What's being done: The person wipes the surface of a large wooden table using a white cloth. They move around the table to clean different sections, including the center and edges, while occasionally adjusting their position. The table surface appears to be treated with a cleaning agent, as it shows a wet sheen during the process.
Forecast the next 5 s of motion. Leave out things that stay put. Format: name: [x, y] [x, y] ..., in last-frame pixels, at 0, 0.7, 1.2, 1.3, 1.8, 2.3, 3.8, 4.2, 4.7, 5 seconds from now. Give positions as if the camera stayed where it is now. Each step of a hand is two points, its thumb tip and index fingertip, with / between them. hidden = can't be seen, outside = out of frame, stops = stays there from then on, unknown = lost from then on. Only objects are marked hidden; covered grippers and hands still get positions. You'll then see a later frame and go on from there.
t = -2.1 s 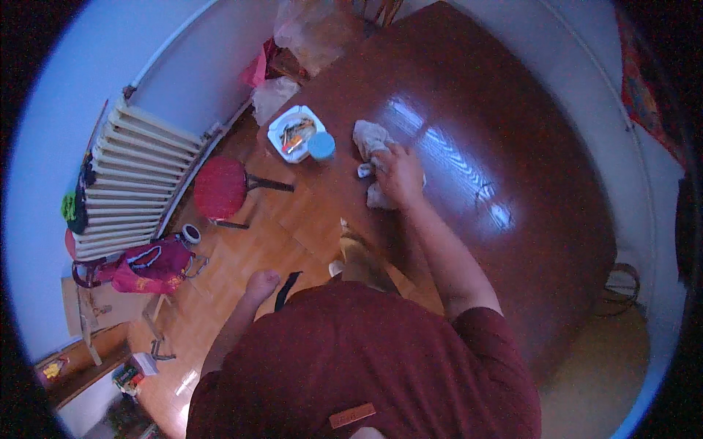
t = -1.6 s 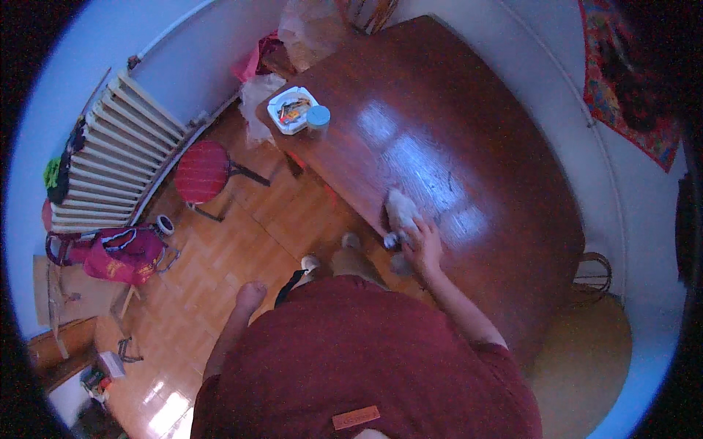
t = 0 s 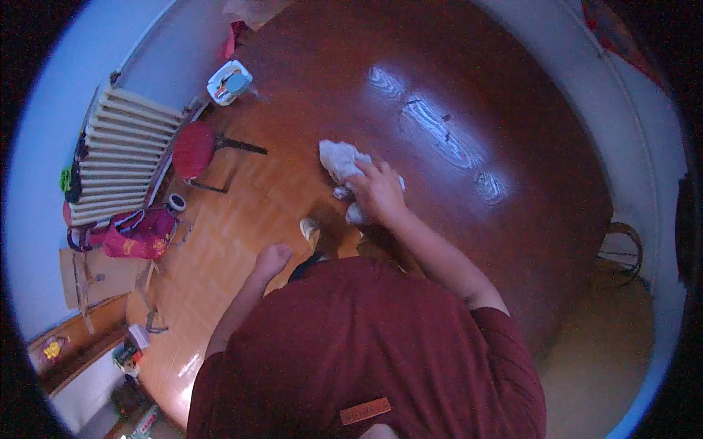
white cleaning cloth: [353, 173] [375, 193] [366, 174] [362, 168] [351, 168] [386, 195] [370, 204] [430, 246] [374, 202] [386, 202]
left hand: [289, 251]/[287, 254] [286, 251]/[282, 255] [296, 234]/[295, 232] [320, 215]/[314, 197] [353, 186]/[361, 156] [383, 224]/[403, 201] [354, 232]/[380, 220] [403, 273]/[435, 268] [366, 236]/[391, 224] [366, 227]/[392, 213]
right hand: [364, 195]/[357, 182] [387, 216]/[381, 204] [365, 194]/[360, 173] [355, 186]/[355, 160] [451, 251]/[460, 236] [444, 261]/[452, 249] [418, 313]/[426, 304] [411, 309]/[416, 298] [405, 308]/[409, 299] [403, 303]/[407, 292]

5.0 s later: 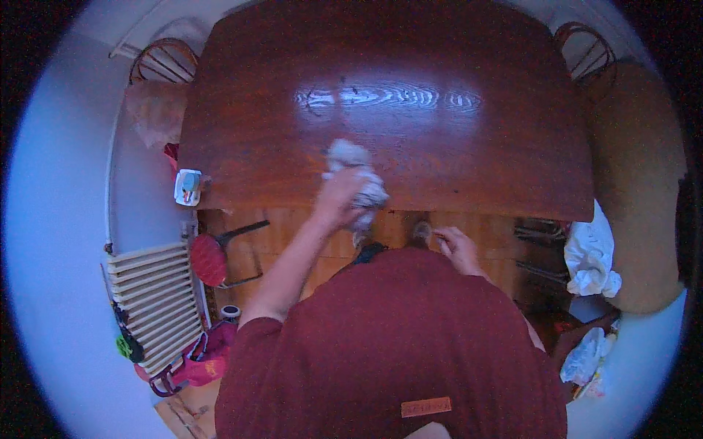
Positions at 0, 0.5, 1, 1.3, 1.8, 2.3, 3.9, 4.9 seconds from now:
white cleaning cloth: [355, 176] [375, 157] [320, 153] [328, 160] [379, 155] [378, 153] [343, 120] [316, 95]
left hand: [358, 207]/[365, 179] [387, 187]/[393, 159] [347, 170]/[339, 145] [339, 176]/[337, 152] [386, 182]/[391, 154] [394, 179]/[394, 154] [357, 138]/[354, 117] [342, 100]/[336, 89]
right hand: [443, 243]/[437, 232] [442, 241]/[436, 230] [471, 213]/[487, 179] [473, 220]/[489, 181] [474, 218]/[489, 179] [475, 218]/[488, 178] [475, 223]/[485, 185] [481, 228]/[490, 187]

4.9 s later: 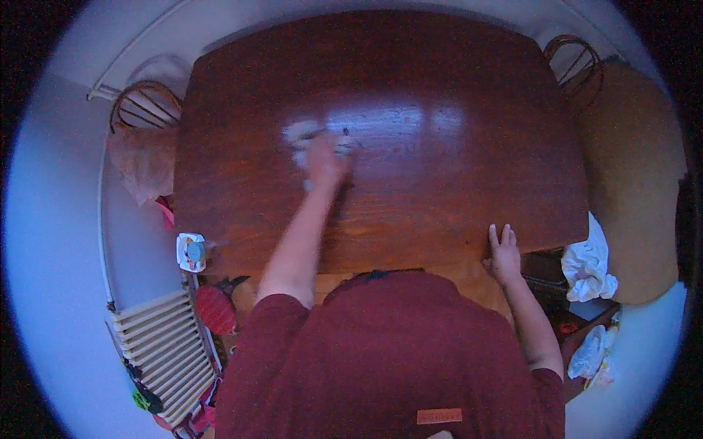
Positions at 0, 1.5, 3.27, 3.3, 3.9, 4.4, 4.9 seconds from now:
white cleaning cloth: [317, 147] [405, 152] [371, 165] [387, 170] [396, 165] [368, 152] [348, 176]
left hand: [346, 151]/[338, 139] [414, 177]/[422, 154] [386, 186]/[387, 164] [403, 194]/[407, 172] [411, 185]/[414, 159] [382, 164]/[377, 147] [349, 169]/[346, 148]

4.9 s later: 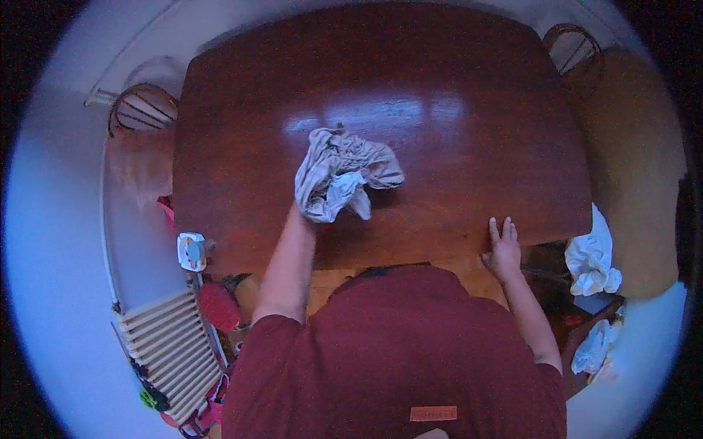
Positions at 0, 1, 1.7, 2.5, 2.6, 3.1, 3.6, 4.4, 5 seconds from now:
white cleaning cloth: [342, 172] [278, 163] [378, 186] [393, 206] [371, 206] [378, 202] [333, 211] [393, 204] [363, 220]
left hand: [343, 165]/[340, 145] [277, 157]/[264, 146] [385, 196]/[384, 168] [416, 217]/[426, 200] [387, 205]/[394, 191] [402, 211]/[414, 195] [357, 217]/[361, 197] [418, 218]/[430, 202] [395, 228]/[404, 214]

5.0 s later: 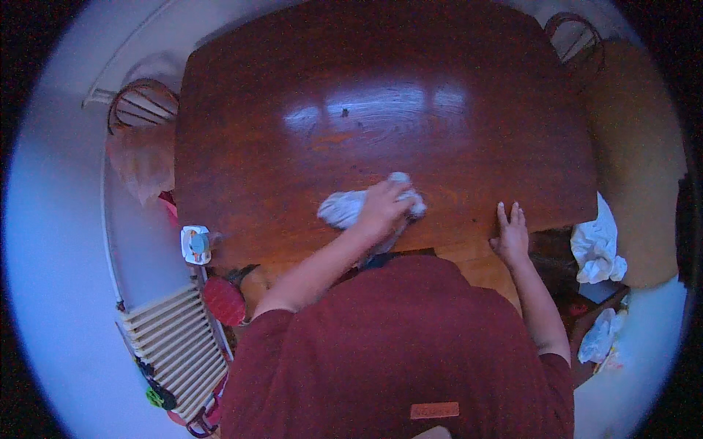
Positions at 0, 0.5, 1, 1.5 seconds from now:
white cleaning cloth: [372, 207] [334, 220] [459, 215] [481, 213]
left hand: [405, 215]/[415, 200] [355, 222]/[365, 205] [481, 209]/[488, 187] [427, 215]/[418, 203]
right hand: [494, 241]/[503, 202] [496, 243]/[503, 205] [504, 220]/[514, 191] [459, 229]/[456, 209]

